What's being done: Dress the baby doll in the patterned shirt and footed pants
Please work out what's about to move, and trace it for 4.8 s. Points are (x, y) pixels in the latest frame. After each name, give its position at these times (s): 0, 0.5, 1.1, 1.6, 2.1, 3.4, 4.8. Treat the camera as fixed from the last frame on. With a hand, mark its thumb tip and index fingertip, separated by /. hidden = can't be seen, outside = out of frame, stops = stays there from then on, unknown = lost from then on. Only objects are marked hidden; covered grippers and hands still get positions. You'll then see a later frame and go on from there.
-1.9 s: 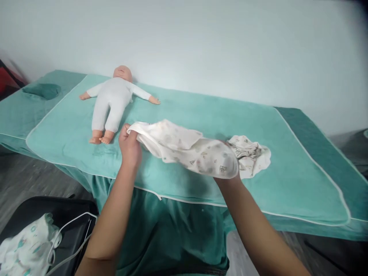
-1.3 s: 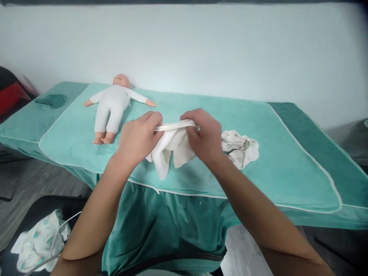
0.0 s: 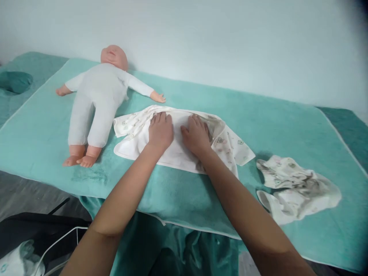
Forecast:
white patterned baby shirt: (178, 140) (177, 134) (177, 132) (177, 134) (176, 134) (179, 134) (182, 132)
left hand: (169, 125)/(169, 118) (168, 117)/(164, 106) (170, 124)/(167, 116) (169, 151)/(170, 143) (157, 160)/(163, 154) (164, 160)/(162, 158) (163, 161)/(164, 159)
right hand: (183, 127)/(187, 118) (187, 116)/(190, 107) (181, 126)/(186, 115) (184, 163)/(183, 146) (209, 165)/(204, 163) (242, 141)/(246, 143) (248, 131)/(256, 126)

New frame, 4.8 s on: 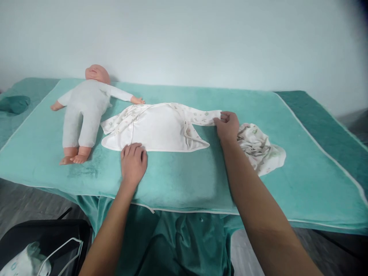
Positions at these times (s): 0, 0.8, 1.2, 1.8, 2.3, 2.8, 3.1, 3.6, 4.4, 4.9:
white patterned baby shirt: (159, 128) (161, 127) (162, 127) (161, 127) (162, 126) (161, 127) (160, 128) (149, 133) (152, 134) (157, 133)
left hand: (145, 152)/(146, 151) (145, 152)/(146, 151) (145, 152)/(146, 151) (145, 152)/(146, 151) (145, 152)/(145, 151) (145, 151)/(146, 151) (145, 152)/(145, 151) (129, 151)/(133, 143) (136, 141)/(138, 140) (115, 130)/(118, 126)
right hand: (215, 120)/(220, 115) (204, 113)/(202, 104) (209, 115)/(209, 113) (219, 115)/(220, 107) (223, 111)/(221, 102) (206, 113)/(204, 106) (201, 115)/(200, 110) (144, 120)/(147, 113) (142, 117)/(145, 108) (151, 119)/(151, 112)

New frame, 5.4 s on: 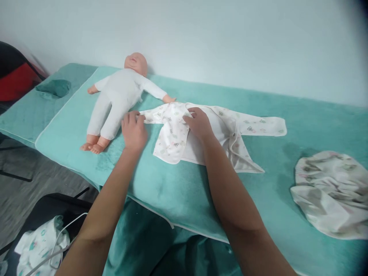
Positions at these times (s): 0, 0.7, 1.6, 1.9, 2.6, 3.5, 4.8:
white patterned baby shirt: (193, 138) (186, 139) (187, 139) (192, 133) (191, 134) (180, 139) (191, 133)
left hand: (141, 123)/(146, 120) (172, 159)/(168, 150) (142, 149)/(138, 135) (146, 147)/(147, 141) (142, 146)/(147, 138) (144, 144)/(147, 135) (242, 164)/(241, 157)
right hand: (184, 118)/(185, 113) (183, 107)/(182, 102) (184, 117)/(178, 112) (206, 138)/(205, 127) (253, 143)/(251, 145) (165, 108)/(160, 108) (236, 124)/(240, 125)

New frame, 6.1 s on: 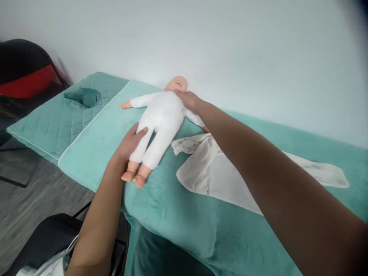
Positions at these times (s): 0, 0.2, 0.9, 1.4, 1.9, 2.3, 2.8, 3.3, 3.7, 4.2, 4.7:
white patterned baby shirt: (224, 175) (224, 175) (224, 175) (224, 175) (227, 174) (229, 173) (235, 178) (222, 175) (229, 176) (351, 232) (310, 202)
baby doll with white cloth body: (162, 117) (165, 118) (263, 169) (276, 187) (275, 186) (272, 183) (267, 181) (251, 171) (254, 169) (262, 180) (242, 170)
left hand: (148, 127)/(149, 124) (154, 124)/(156, 118) unknown
right hand: (174, 89)/(178, 96) (175, 88)/(179, 95) (284, 126)/(284, 117) (241, 138)/(235, 131) (232, 143)/(232, 141) (230, 149)/(235, 151) (236, 145)/(233, 144) (322, 168)/(308, 166) (315, 170)/(304, 153) (295, 173)/(285, 152) (335, 175)/(333, 170)

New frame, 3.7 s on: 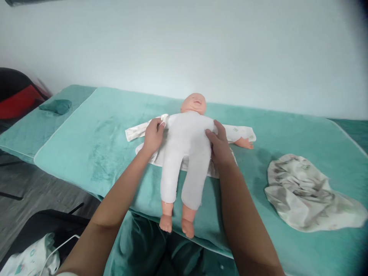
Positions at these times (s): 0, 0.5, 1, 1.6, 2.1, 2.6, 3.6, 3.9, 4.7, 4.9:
white patterned baby shirt: (161, 147) (204, 160) (208, 153) (209, 155) (204, 154) (220, 150) (174, 140) (170, 140) (172, 142) (175, 141)
baby doll with white cloth body: (187, 141) (182, 146) (180, 144) (176, 142) (170, 139) (168, 137) (174, 145) stops
left hand: (162, 123)/(163, 126) (177, 135)/(184, 134) (182, 129)/(183, 122) (212, 134)/(221, 122) (206, 124)/(215, 126) (211, 124)/(212, 118) (138, 141)/(138, 128) (135, 141)/(132, 126) (127, 138)/(126, 132) (126, 137)/(126, 131)
right hand: (205, 130)/(212, 121) (195, 135)/(200, 124) (232, 133)/(234, 130) (272, 123)/(253, 120) (217, 136)/(222, 140) (245, 125)/(233, 126) unknown

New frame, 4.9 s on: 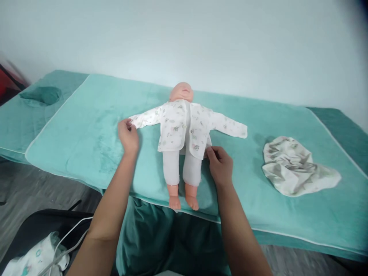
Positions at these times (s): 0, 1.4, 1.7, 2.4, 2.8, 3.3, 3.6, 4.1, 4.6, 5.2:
left hand: (131, 127)/(130, 120) (130, 124)/(132, 120) (155, 147)/(159, 142) (160, 152)/(159, 154) (155, 150)/(156, 150) (156, 149)/(156, 149) (154, 147)/(154, 146) (154, 147)/(154, 146) (159, 149)/(159, 143) (161, 151)/(160, 148)
right hand: (209, 148)/(206, 151) (199, 129)/(199, 127) (212, 145)/(210, 140) (206, 148)/(202, 146) (205, 149)/(201, 147) (204, 150)/(203, 145) (200, 155)/(203, 151) (210, 154)/(208, 151) (204, 153)/(205, 149) (204, 154)/(204, 149)

